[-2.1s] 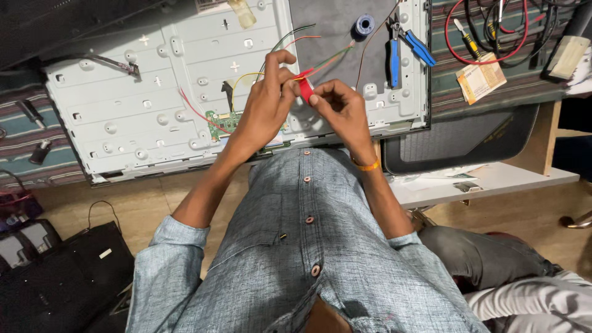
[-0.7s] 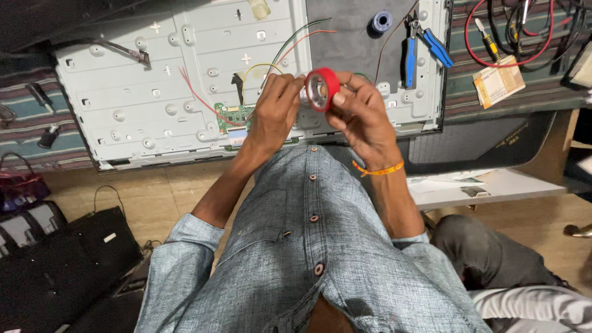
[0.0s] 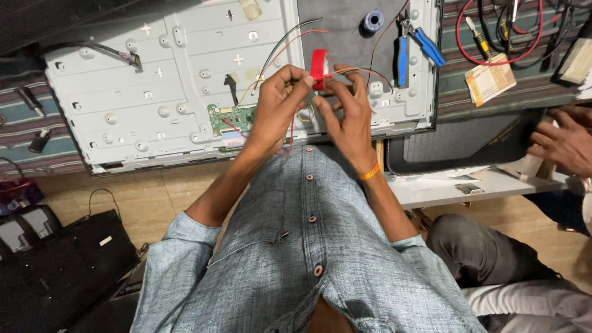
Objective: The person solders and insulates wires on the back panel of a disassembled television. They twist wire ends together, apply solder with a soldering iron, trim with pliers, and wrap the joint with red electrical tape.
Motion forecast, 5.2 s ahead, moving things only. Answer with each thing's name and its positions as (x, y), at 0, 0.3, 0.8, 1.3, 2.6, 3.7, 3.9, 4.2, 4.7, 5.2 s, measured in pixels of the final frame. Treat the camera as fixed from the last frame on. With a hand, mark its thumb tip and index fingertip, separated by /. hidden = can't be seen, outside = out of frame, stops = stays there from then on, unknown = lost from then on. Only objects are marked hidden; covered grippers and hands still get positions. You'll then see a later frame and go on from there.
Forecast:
red electrical tape roll: (319, 69) (318, 92) (311, 92) (325, 65) (332, 95) (321, 78) (323, 76) (322, 82) (337, 77) (337, 67)
red and yellow spliced wire harness: (316, 78) (313, 80) (307, 80) (312, 89) (316, 73) (314, 72) (317, 73) (312, 67) (316, 73) (320, 57)
left hand: (308, 79)/(310, 80) (302, 81)/(298, 81) (296, 85)/(295, 83) (308, 93)/(309, 86) (310, 77)/(306, 74) (310, 77)/(314, 61) (314, 78)/(314, 68) (310, 70)/(311, 70) (318, 80)/(313, 75) (315, 57)/(314, 56)
right hand: (317, 99)/(328, 78) (324, 108)/(326, 97) (316, 111)/(322, 99) (335, 75)/(330, 66) (326, 116)/(334, 106) (330, 90)/(334, 80) (321, 92)/(327, 79) (329, 95)/(333, 86) (328, 94)/(336, 58) (323, 75)/(331, 39)

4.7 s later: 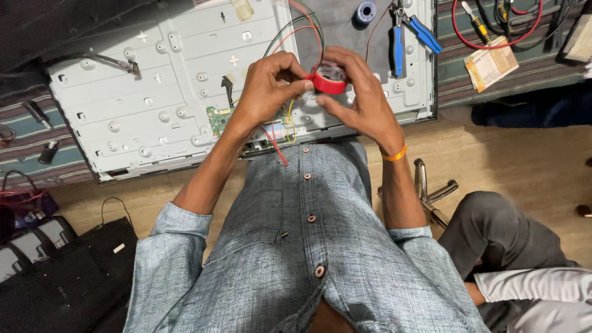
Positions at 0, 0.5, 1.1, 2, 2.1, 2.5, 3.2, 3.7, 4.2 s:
red electrical tape roll: (329, 80) (329, 71) (343, 55) (343, 46) (342, 49) (314, 65) (294, 85) (309, 89) (371, 52)
red and yellow spliced wire harness: (310, 77) (312, 61) (314, 57) (302, 43) (301, 47) (298, 52) (299, 61) (289, 16) (291, 37)
left hand: (312, 83)/(307, 78) (307, 62)/(306, 61) (309, 59)/(310, 55) (295, 42)/(309, 41) (289, 44)/(306, 45) (294, 52)/(298, 50) (298, 62)/(301, 60) (279, 4)/(290, 4) (285, 31)/(307, 32)
right hand: (322, 96)/(326, 62) (316, 79)/(320, 44) (330, 71)/(336, 34) (337, 54)/(347, 24) (336, 56)/(346, 23) (315, 75)/(323, 37) (290, 95)/(307, 70) (292, 107)/(306, 70) (363, 52)/(388, 29)

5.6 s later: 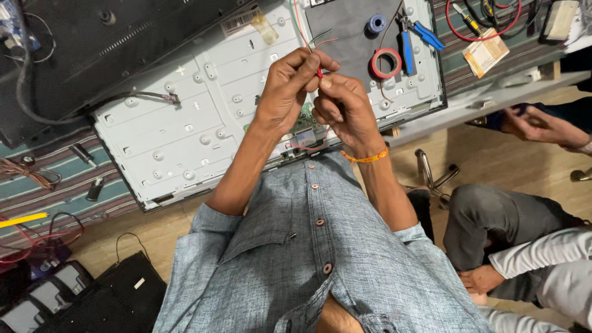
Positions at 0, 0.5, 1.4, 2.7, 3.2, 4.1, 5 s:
red and yellow spliced wire harness: (319, 73) (358, 49) (351, 98) (329, 146) (336, 149) (336, 150) (326, 152)
blue-handled cutting pliers: (414, 35) (414, 35) (414, 35) (414, 35) (417, 24) (427, 29) (338, 83)
left hand: (314, 58)/(322, 69) (313, 32)/(319, 16) (304, 41)/(321, 48) (297, 34)/(299, 31) (300, 51)/(302, 55) (305, 48)/(309, 48) (312, 61)/(314, 58)
right hand: (328, 78)/(315, 91) (359, 64)/(348, 70) (374, 105)/(366, 99) (396, 57)/(423, 32) (400, 38)/(421, 6) (421, 44)/(436, 11) (332, 91)/(338, 67)

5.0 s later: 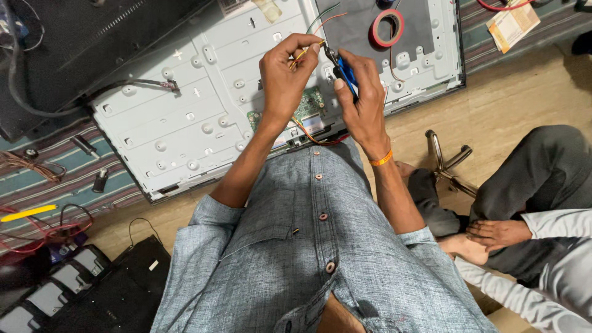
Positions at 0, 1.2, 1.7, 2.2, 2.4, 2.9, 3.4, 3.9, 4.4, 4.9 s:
red and yellow spliced wire harness: (331, 142) (337, 140) (362, 119) (333, 120) (325, 122) (399, 136) (490, 118) (491, 24) (481, 54) (477, 57)
blue-handled cutting pliers: (343, 70) (351, 58) stops
left hand: (316, 46)/(318, 43) (289, 41)/(295, 49) (235, 15)/(231, 24) (308, 59)/(309, 42) (325, 60)/(334, 50) (379, 89)/(384, 86) (361, 86)/(365, 80) (315, 72)/(317, 71) (358, 66)/(357, 62) (352, 69)/(356, 67)
right hand: (336, 79)/(343, 52) (309, 95)/(328, 56) (357, 122)/(348, 125) (331, 124)/(324, 120) (320, 127)/(315, 122) (410, 126)/(399, 131) (575, 68)/(550, 64) outside (373, 76)/(374, 56) (369, 68)/(366, 69)

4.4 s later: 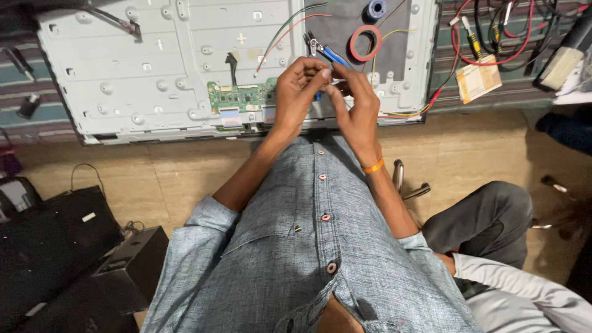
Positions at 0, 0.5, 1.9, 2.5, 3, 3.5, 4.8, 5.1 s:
green, black and orange wire bundle: (282, 30) (282, 30) (311, 6) (324, 19) (296, 23) outside (319, 8) (318, 9)
left hand: (327, 72)/(327, 68) (319, 73)/(324, 73) (320, 8)/(312, 4) (330, 21)/(331, 22) (310, 13)/(308, 15) outside (343, 6)/(339, 10) (341, 8)/(334, 14)
right hand: (335, 85)/(340, 66) (336, 78)/(334, 77) (347, 35)/(352, 22) (354, 9)/(351, 11) unknown

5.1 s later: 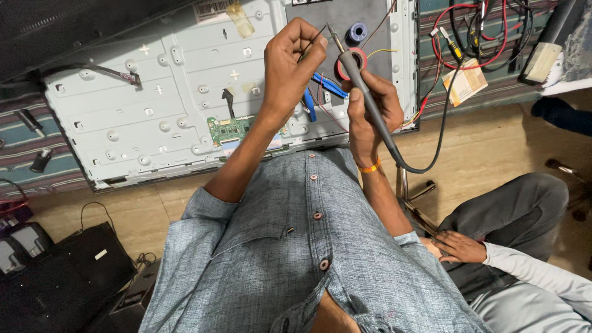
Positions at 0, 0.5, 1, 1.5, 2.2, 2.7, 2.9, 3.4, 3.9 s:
green, black and orange wire bundle: (304, 52) (311, 57) (325, 88) (301, 57) (314, 76) (318, 62) (322, 63) stops
gray soldering iron: (363, 89) (384, 83) (376, 78) (529, 61) (367, 75) (364, 98) (361, 100) (359, 99) (379, 90)
left hand: (324, 43)/(319, 48) (326, 50)/(318, 57) (336, 81)/(328, 86) (310, 55)/(316, 59) (331, 77)/(332, 77) (328, 62)/(330, 58) (333, 59)/(335, 54) (331, 59)/(333, 56) (332, 66)/(331, 66)
right hand: (355, 89)/(364, 75) (367, 74)/(372, 58) (375, 47)/(384, 42) (506, 49)/(526, 48) (353, 76)/(361, 60) (359, 102)/(369, 86) (356, 102)/(365, 87) (354, 103)/(361, 87) (362, 90)/(370, 73)

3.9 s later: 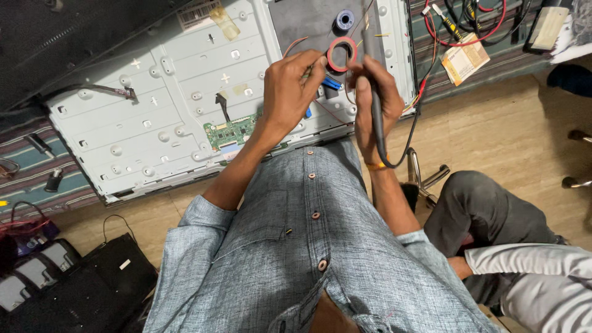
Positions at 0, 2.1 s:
green, black and orange wire bundle: (313, 61) (289, 50)
left hand: (322, 59)/(322, 59) (284, 31)/(294, 28)
right hand: (355, 80)/(362, 62) outside

